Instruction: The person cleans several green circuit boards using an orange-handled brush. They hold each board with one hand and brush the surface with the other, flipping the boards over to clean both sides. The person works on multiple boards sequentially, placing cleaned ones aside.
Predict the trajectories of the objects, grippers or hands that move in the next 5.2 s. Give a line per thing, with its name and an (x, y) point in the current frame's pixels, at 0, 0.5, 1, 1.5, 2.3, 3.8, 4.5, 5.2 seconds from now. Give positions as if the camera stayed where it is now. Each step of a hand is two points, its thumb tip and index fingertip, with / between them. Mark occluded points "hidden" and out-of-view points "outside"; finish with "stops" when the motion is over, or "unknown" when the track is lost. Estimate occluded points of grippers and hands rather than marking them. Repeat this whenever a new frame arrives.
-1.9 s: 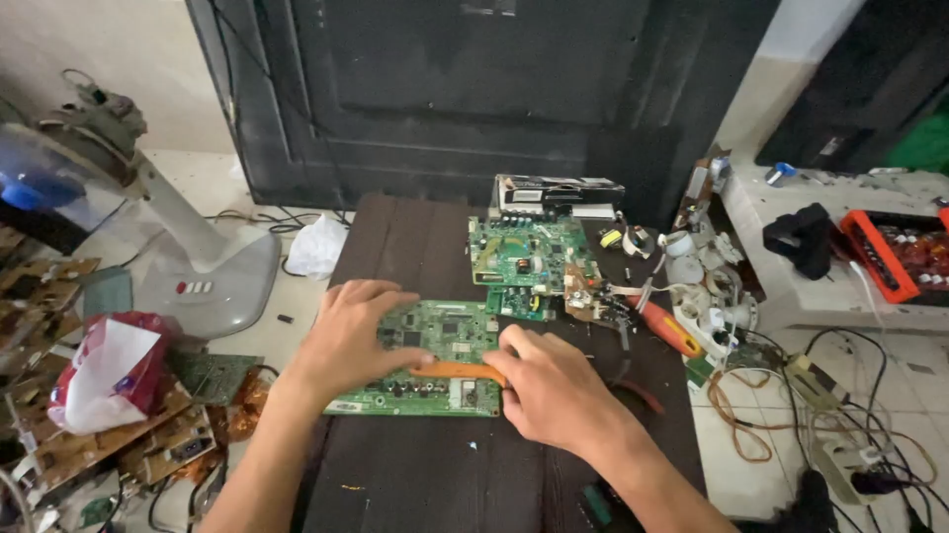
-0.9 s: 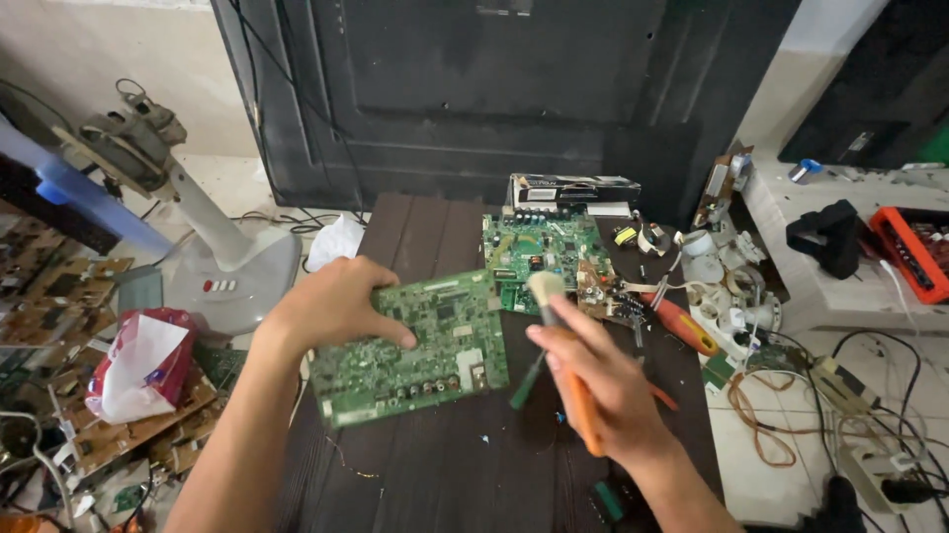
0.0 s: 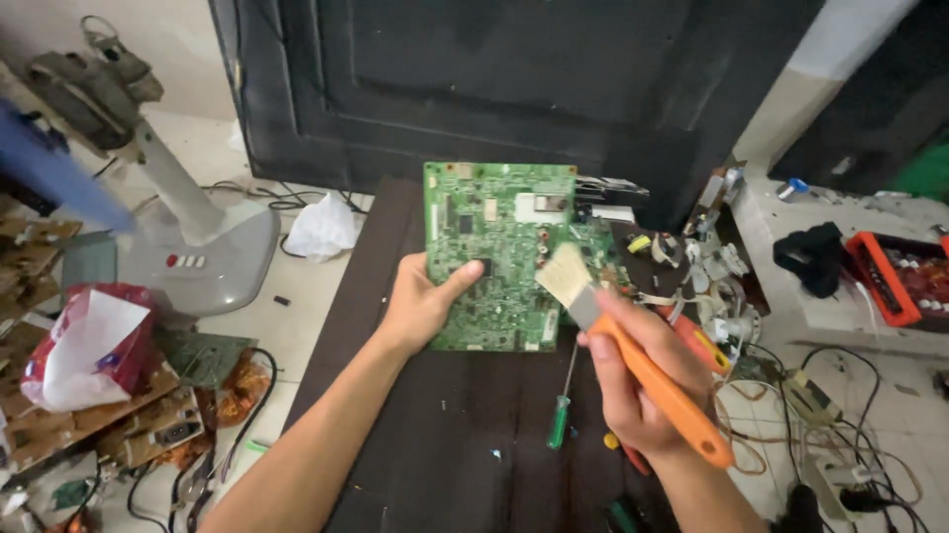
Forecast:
orange-handled brush: (623, 345) (540, 361) (585, 334) (578, 353) (629, 326) (554, 354) (537, 365) (487, 410)
left hand: (479, 266)/(438, 287) (481, 266)/(430, 291) (490, 269)/(445, 292) stops
right hand: (600, 341)/(609, 296) (522, 354)/(511, 332) (568, 323)/(564, 294) (557, 338)/(545, 338) (600, 314)/(602, 288) (529, 347)/(528, 348) (517, 356)/(509, 368) (459, 401)/(464, 395)

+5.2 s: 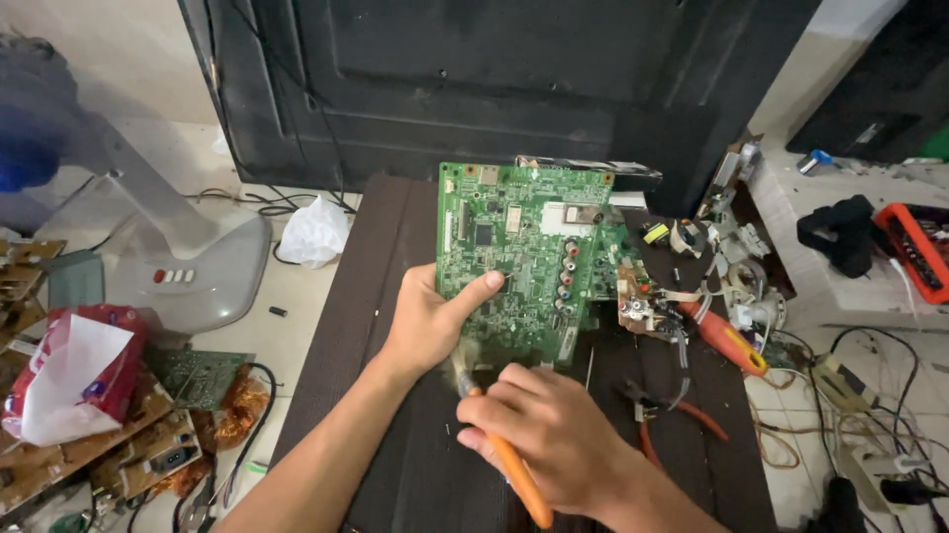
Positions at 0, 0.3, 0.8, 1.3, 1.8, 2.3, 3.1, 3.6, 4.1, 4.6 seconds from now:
orange-handled brush: (497, 441) (586, 389) (634, 352) (666, 333) (678, 346) (710, 355) (618, 372) (662, 367) (656, 378) (620, 405)
large green circuit board: (517, 265) (519, 266) (510, 267) (512, 269) (518, 271) (525, 275) (564, 288) (553, 288) stops
left hand: (498, 275)/(436, 303) (499, 277)/(432, 303) (494, 278)/(439, 305) (496, 280)/(437, 308) (501, 284)/(433, 309) (506, 291)/(433, 313) (539, 316)/(473, 344) (534, 312)/(482, 338) (531, 306)/(461, 331) (531, 303)/(461, 330)
right hand: (463, 431)/(470, 424) (563, 379)/(564, 377) (605, 342)/(602, 353) (631, 322)/(617, 323) (642, 328)/(632, 322) (682, 350)/(659, 320) (570, 357)/(615, 316) (635, 348)/(636, 313) (630, 365)/(620, 342) (597, 394)/(576, 383)

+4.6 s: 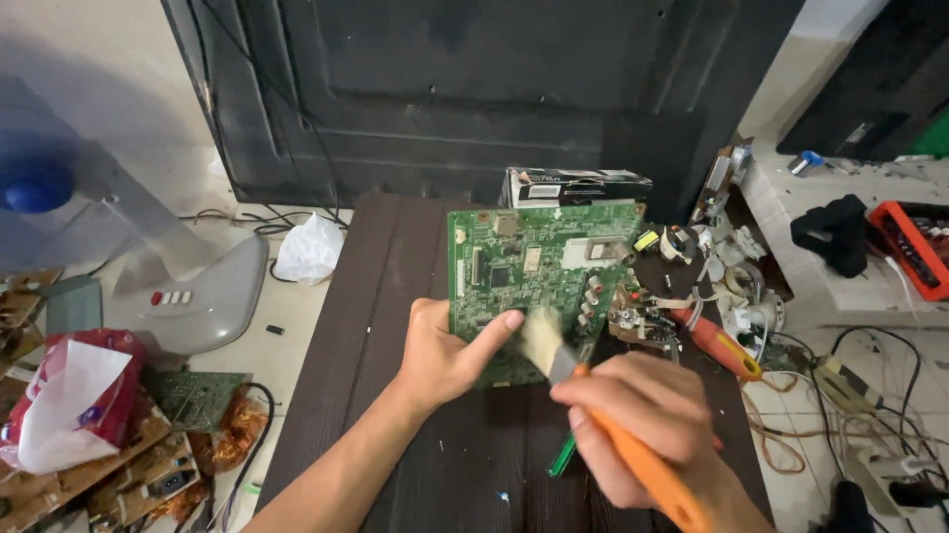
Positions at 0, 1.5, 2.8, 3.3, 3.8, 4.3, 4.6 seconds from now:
orange-handled brush: (603, 415) (575, 423) (613, 382) (570, 429) (668, 364) (717, 372) (700, 385)
left hand: (517, 315)/(448, 344) (496, 326)/(451, 341) (508, 311)/(432, 336) (505, 306)/(438, 341) (508, 312)/(435, 339) (515, 321)/(437, 343) (517, 322)/(443, 347)
right hand: (580, 404)/(560, 394) (555, 415)/(542, 412) (590, 372)/(584, 371) (552, 428)/(554, 427) (640, 353)/(640, 335) (689, 353)/(688, 318) (653, 367)/(648, 343)

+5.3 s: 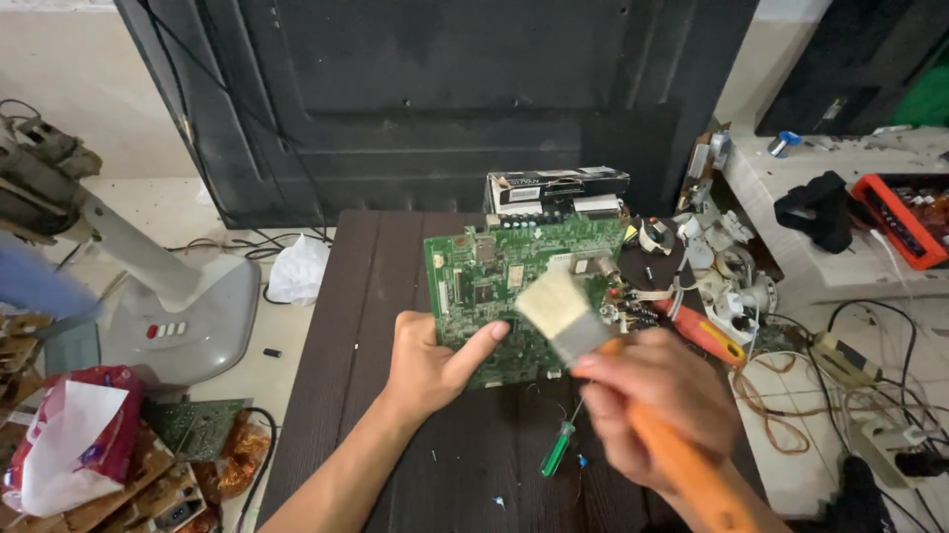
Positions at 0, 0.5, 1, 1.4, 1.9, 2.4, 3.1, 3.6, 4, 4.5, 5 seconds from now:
orange-handled brush: (630, 397) (688, 353) (641, 385) (598, 395) (614, 379) (556, 398) (537, 420) (494, 358) (518, 305) (511, 322) (593, 291)
large green circuit board: (516, 303) (507, 299) (509, 298) (512, 297) (513, 296) (517, 298) (513, 293) (519, 278) (502, 301) (499, 299) (507, 297)
left hand: (499, 327)/(421, 356) (491, 323)/(417, 352) (494, 322)/(418, 354) (497, 320)/(429, 354) (482, 330)/(425, 356) (467, 331)/(432, 357) (471, 350)/(439, 360) (493, 342)/(485, 339) (517, 343)/(494, 330) (511, 339)/(474, 342) (513, 334)/(437, 346)
right hand: (601, 375)/(581, 366) (664, 335)/(647, 324) (617, 362)/(595, 347) (563, 393)/(557, 370) (580, 365)/(575, 355) (524, 403)/(518, 388) (504, 416)/(516, 421) (461, 348)/(464, 353) (484, 289)/(479, 281) (484, 314)/(484, 302) (586, 285)/(543, 265)

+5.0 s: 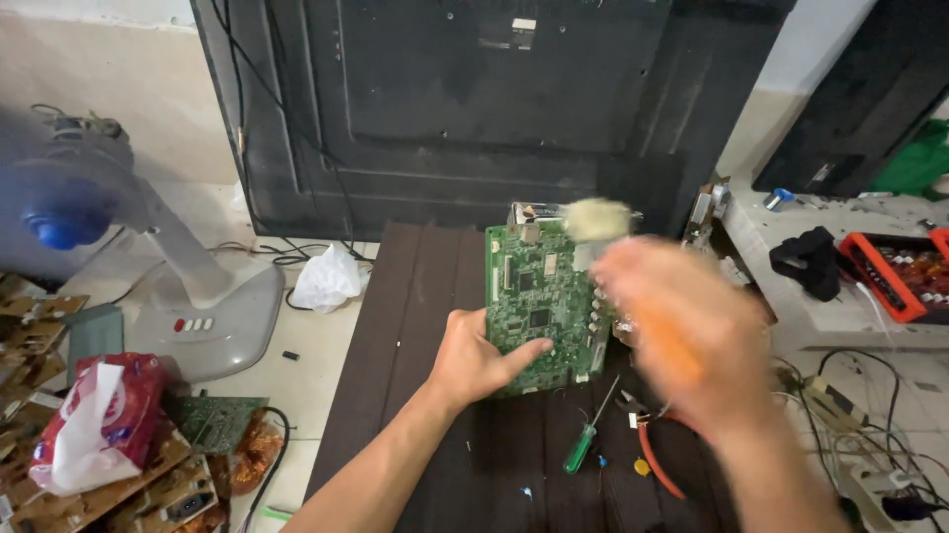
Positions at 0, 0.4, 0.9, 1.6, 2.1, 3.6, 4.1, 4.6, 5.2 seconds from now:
orange-handled brush: (641, 296) (599, 339) (615, 358) (606, 404) (665, 439) (637, 441) (645, 450) stops
large green circuit board: (553, 305) (557, 303) (551, 303) (562, 306) (574, 332) (580, 413) stops
medium green circuit board: hidden hidden hidden hidden (638, 287) (669, 292) (592, 300) (489, 318) (501, 335)
left hand: (547, 343)/(480, 348) (547, 346)/(519, 343) (546, 342)/(474, 349) (543, 336)/(470, 344) (509, 318)/(481, 338) (584, 330)/(604, 227) (501, 339)/(475, 214) (449, 356)/(381, 251) (487, 360)/(378, 279)
right hand: (634, 292)/(601, 273) (580, 347)/(565, 321) (602, 360)/(585, 358) (590, 411)/(577, 408) (647, 426)/(632, 417) (634, 431)/(617, 427) (645, 440)/(628, 440) (641, 433)/(619, 433) (641, 431)/(617, 432)

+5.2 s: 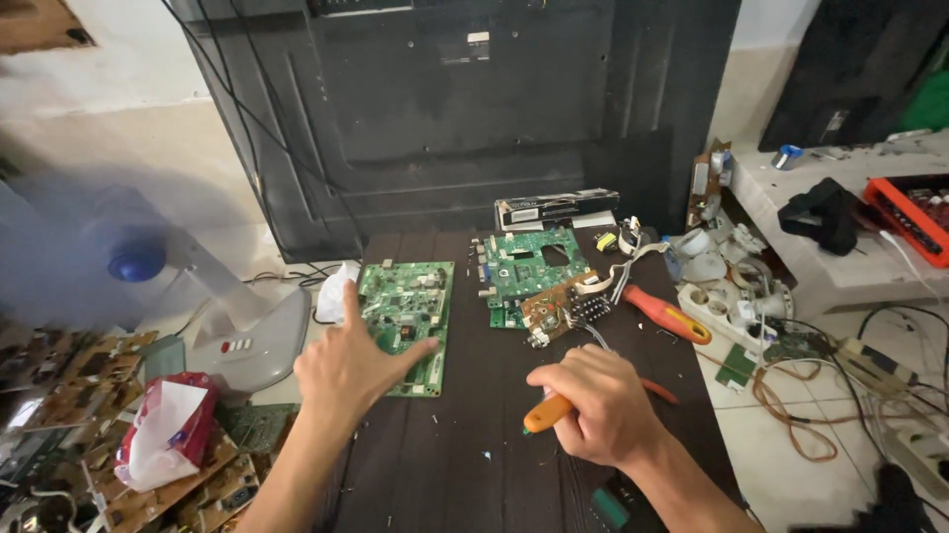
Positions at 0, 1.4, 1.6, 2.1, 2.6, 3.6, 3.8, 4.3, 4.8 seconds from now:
orange-handled brush: (560, 404) (566, 450) (567, 442) (557, 446) (549, 432) (571, 328) (550, 307) (598, 342) (590, 343)
medium green circuit board: (400, 306) (422, 303) (422, 303) (422, 303) (422, 303) hidden hidden hidden hidden
brown circuit board with ribbon cables: (565, 308) (392, 296) (366, 313) (358, 331) stops
green circuit board with a hole: (531, 264) (531, 264) (531, 264) (531, 264) (551, 252) (397, 293) stops
small green circuit board: (507, 314) (507, 314) (507, 314) (507, 314) (507, 314) (507, 314) (509, 291) (491, 306) (489, 331)
left hand: (438, 339)/(343, 280) (381, 257)/(388, 262) (353, 300)/(360, 306) (507, 303)/(499, 258) (542, 288)/(527, 210) (451, 353)/(361, 288) (461, 293)/(382, 242) (498, 284)/(503, 268) (518, 271)/(517, 276)
right hand: (562, 386)/(540, 389) (537, 455)/(548, 458) (537, 443)/(545, 445) (528, 441)/(546, 450) (515, 438)/(550, 438) (556, 331)/(553, 302) (534, 324)/(540, 309) (551, 328)/(547, 312) (553, 343)/(557, 330)

